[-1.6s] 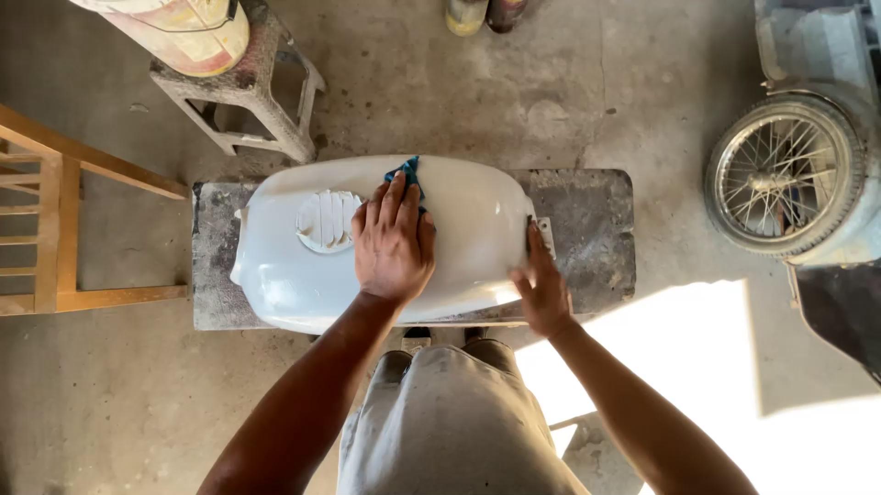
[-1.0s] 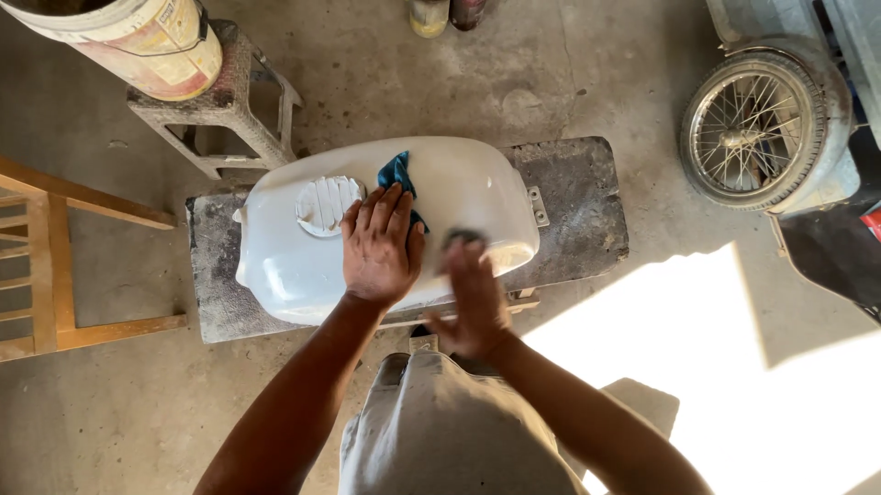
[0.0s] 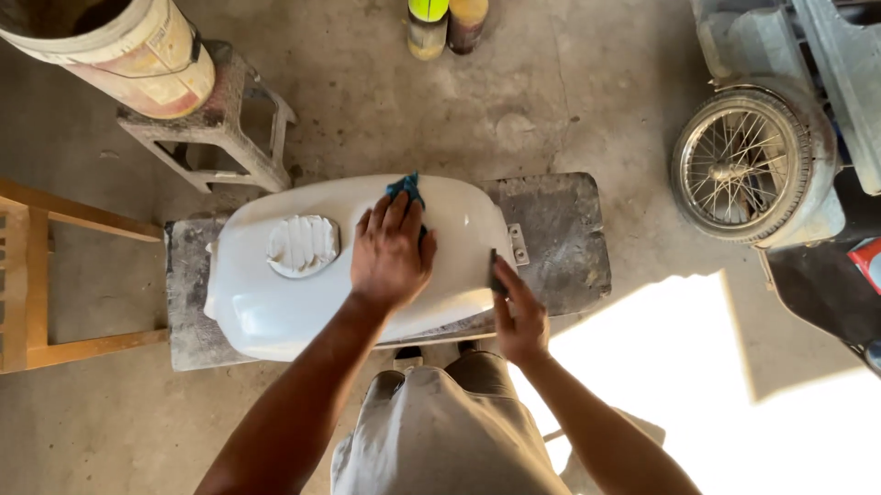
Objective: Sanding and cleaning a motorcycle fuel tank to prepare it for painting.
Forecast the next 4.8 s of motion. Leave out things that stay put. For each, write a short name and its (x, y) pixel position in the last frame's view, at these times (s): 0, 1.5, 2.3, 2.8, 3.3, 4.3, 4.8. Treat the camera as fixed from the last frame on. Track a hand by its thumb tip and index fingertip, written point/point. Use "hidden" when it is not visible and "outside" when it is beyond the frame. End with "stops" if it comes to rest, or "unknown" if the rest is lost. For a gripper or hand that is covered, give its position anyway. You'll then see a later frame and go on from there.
blue cloth rag: (405, 193) (412, 216) (203, 338) (213, 338) (202, 342) (225, 291) (225, 288)
dark folded sandpaper: (496, 272) (483, 205) (334, 328) (441, 319) (375, 307) (379, 279) (355, 287)
white motorcycle fuel tank: (361, 264) (361, 264) (324, 311) (325, 319) (331, 310) stops
left hand: (430, 234)/(414, 202) (438, 265)/(428, 239) (209, 354)/(204, 337) (216, 354)/(212, 338) (209, 357)/(205, 339) (264, 309)/(246, 285) (264, 309)/(246, 286)
right hand: (497, 285)/(503, 255) (485, 214)/(479, 194) (317, 395)/(315, 342) (407, 368)/(426, 328) (354, 378)/(354, 323) (359, 325)/(368, 279) (346, 305)/(354, 281)

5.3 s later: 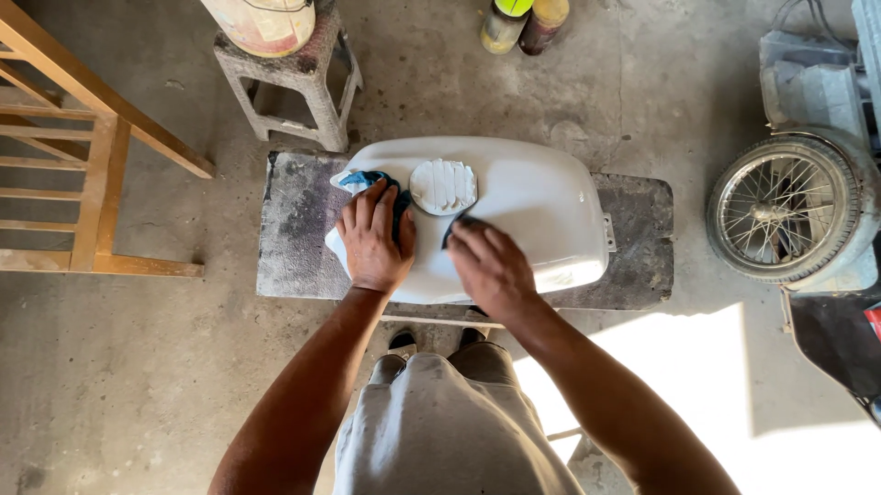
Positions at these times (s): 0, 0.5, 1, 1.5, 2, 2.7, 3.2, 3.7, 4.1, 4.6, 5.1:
blue cloth rag: (374, 186) (372, 187) (369, 192) (373, 186) (378, 183) (454, 228) (492, 139) (555, 206) (430, 185) (350, 175) (386, 180)
dark folded sandpaper: (460, 230) (449, 233) (507, 197) (537, 172) (583, 193) (540, 248) (626, 226) (596, 206) (504, 260) (497, 243) (501, 247)
white motorcycle fuel tank: (469, 219) (468, 218) (465, 221) (468, 215) (474, 216) (477, 210) (456, 236) (456, 236) (456, 236) (463, 242) (465, 245)
left hand: (407, 213)/(393, 187) (406, 216)/(391, 189) (405, 218)/(389, 190) (406, 220)/(390, 192) (409, 218)/(394, 185) (480, 279)/(467, 242) (536, 153)/(502, 144) (570, 252)/(564, 215) (432, 165)/(425, 176) (347, 174)/(354, 190) (402, 204)/(394, 189)
right hand: (465, 242)/(462, 235) (452, 259)/(443, 243) (504, 221)/(495, 216) (526, 191)/(526, 180) (577, 202)/(575, 194) (535, 266)/(528, 255) (634, 239)/(627, 225) (600, 215)/(593, 200) (497, 291)/(490, 266) (499, 269)/(485, 249) (496, 276)/(487, 256)

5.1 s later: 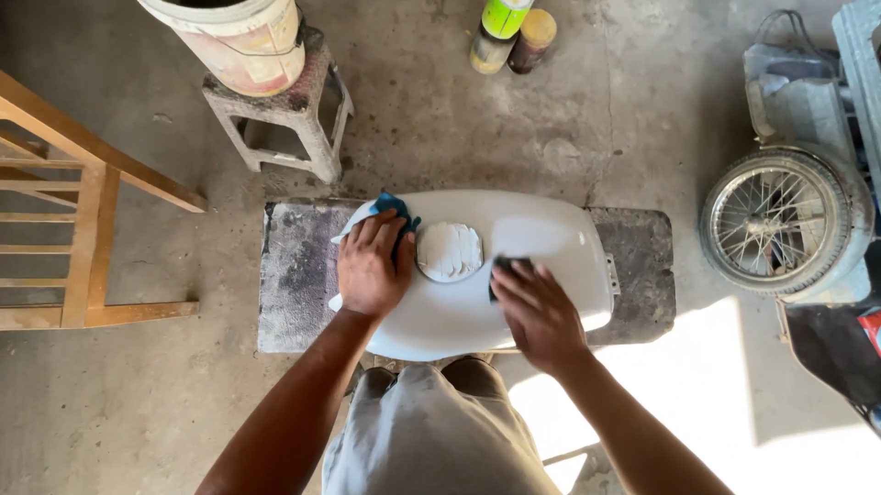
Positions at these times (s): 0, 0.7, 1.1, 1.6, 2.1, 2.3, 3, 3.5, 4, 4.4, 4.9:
blue cloth rag: (392, 212) (391, 215) (395, 211) (397, 207) (397, 209) (395, 207) (392, 207) (398, 213) (432, 186) (615, 207) (501, 251)
dark folded sandpaper: (508, 275) (531, 225) (557, 209) (519, 248) (558, 205) (524, 216) (546, 198) (473, 199) (606, 237) (640, 217) (548, 213)
white motorcycle fuel tank: (472, 274) (474, 275) (477, 273) (483, 270) (483, 269) (484, 265) (476, 262) (486, 268) (499, 264) (511, 243) (511, 243)
left hand: (408, 235)/(400, 220) (407, 238)/(401, 222) (407, 235)/(401, 221) (406, 231)/(402, 216) (409, 234)/(404, 219) (406, 233)/(402, 217) (408, 234)/(402, 218) (410, 238)/(402, 219) (469, 193)/(460, 195) (608, 232)/(598, 218) (492, 299)/(499, 275)
right hand: (504, 304)/(494, 285) (537, 245)/(526, 229) (549, 234)/(541, 225) (531, 266)/(521, 250) (550, 225)/(543, 217) (531, 238)/(523, 225) (536, 229)/(531, 220) (482, 207)/(475, 193) (609, 251)/(605, 235) (653, 218)/(638, 216) (555, 242)/(545, 238)

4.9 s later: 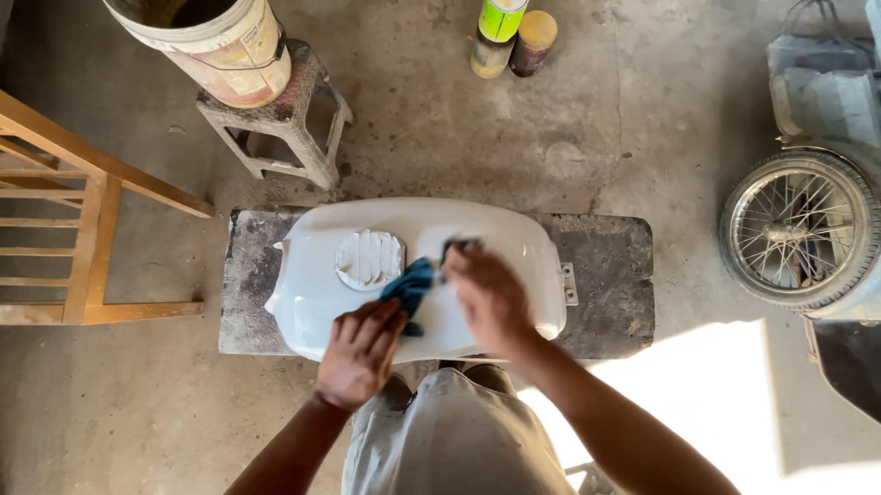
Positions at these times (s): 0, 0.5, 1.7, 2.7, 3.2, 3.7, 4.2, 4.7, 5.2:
blue cloth rag: (407, 290) (350, 275) (571, 367) (748, 312) (736, 250) (600, 193) (539, 64) outside outside
dark folded sandpaper: (458, 253) (455, 298) (677, 426) outside (843, 210) (609, 156) (483, 32) outside outside
left hand: (396, 339)/(403, 315) (317, 347)/(320, 329) (631, 400)/(643, 382) outside (821, 201)/(831, 207) (594, 150)/(600, 151) (469, 28)/(476, 30) outside outside
right hand: (466, 283)/(453, 279) (440, 323)/(427, 309) (690, 435)/(680, 419) (860, 359)/(871, 325) (854, 256)/(857, 210) (674, 149)/(672, 137) outside outside outside

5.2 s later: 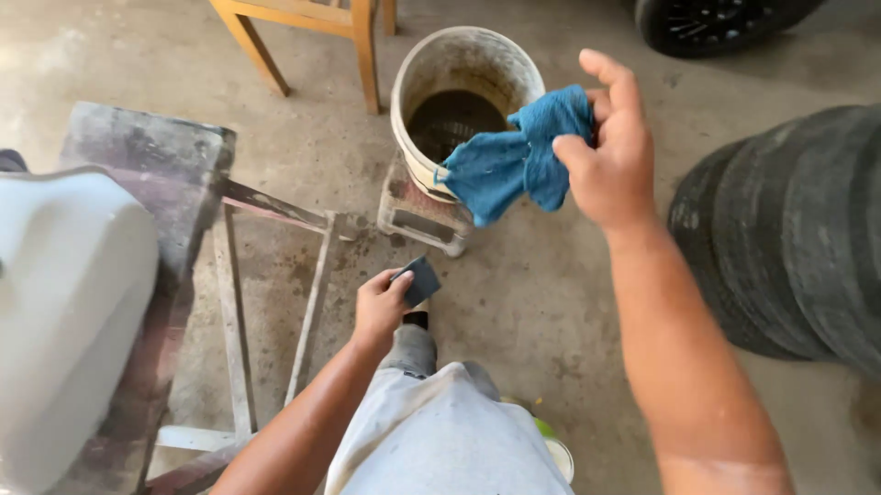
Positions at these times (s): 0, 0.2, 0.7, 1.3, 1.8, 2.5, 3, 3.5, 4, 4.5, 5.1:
blue cloth rag: (520, 155) (456, 130) (456, 130) (431, 133) (467, 137) (430, 124) (439, 94) (447, 110) (444, 94) (349, 153) (188, 283)
dark folded sandpaper: (418, 281) (418, 219) (446, 149) (429, 119) (429, 129) (449, 133) (427, 124) (443, 122) (416, 127) (353, 185) (252, 335)
left hand: (407, 277)/(413, 278) (412, 216)/(418, 223) (443, 153)/(442, 153) (437, 130)/(428, 123) (438, 143)/(431, 135) (453, 127)/(456, 127) (430, 120)/(432, 116) (449, 116)/(454, 116) (417, 127)/(413, 118) (357, 178)/(344, 167) (246, 337)/(232, 328)
right hand: (561, 142)/(583, 62) (513, 139)/(526, 87) (476, 167)/(473, 147) (448, 163)/(429, 141) (477, 132)/(460, 133) (430, 102)/(430, 113) (427, 85)/(427, 84) (424, 94)/(436, 99) (415, 80)/(422, 85) (333, 160)/(336, 132) (210, 283)/(168, 272)

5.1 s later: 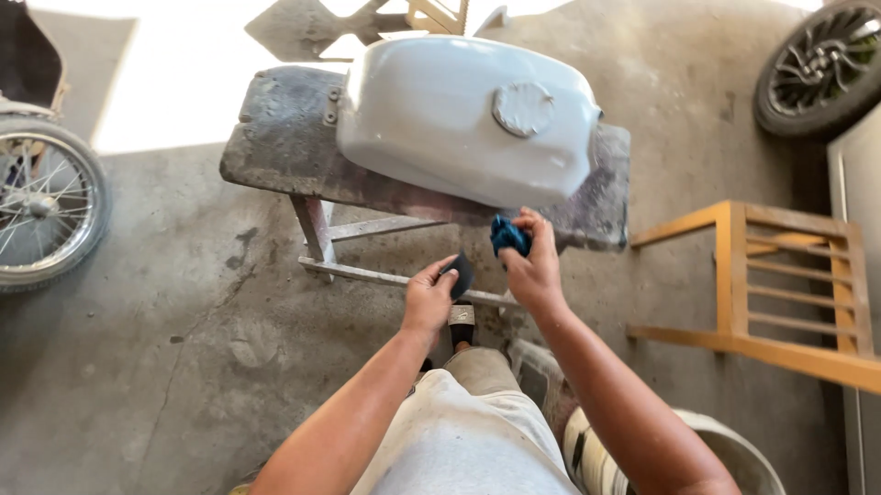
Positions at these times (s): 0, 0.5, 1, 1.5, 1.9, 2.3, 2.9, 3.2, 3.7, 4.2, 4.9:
blue cloth rag: (509, 237) (423, 156) (411, 76) (510, 81) (364, 150) (439, 143) (590, 167) (561, 103) stops
dark folded sandpaper: (457, 275) (386, 209) (335, 181) (310, 139) (302, 132) (365, 93) (486, 150) (486, 128) (487, 152) (495, 117) (490, 124)
white motorcycle fuel tank: (468, 121) (468, 121) (481, 172) (492, 177) (477, 168) stops
left hand: (456, 271)/(463, 258) (383, 217)/(377, 203) (329, 185)/(324, 171) (308, 146)/(306, 133) (303, 135)/(304, 121) (365, 105)/(364, 85) (492, 180)/(501, 153) (497, 156)/(501, 132) (496, 180)/(503, 154) (502, 145)/(509, 120) (497, 152)/(506, 127)
right hand: (509, 251)/(519, 224) (415, 208)/(392, 175) (383, 117)/(382, 77) (492, 93)/(505, 69) (373, 189)/(348, 165) (446, 173)/(438, 143) (605, 181)/(596, 158) (573, 117)/(571, 92) stops

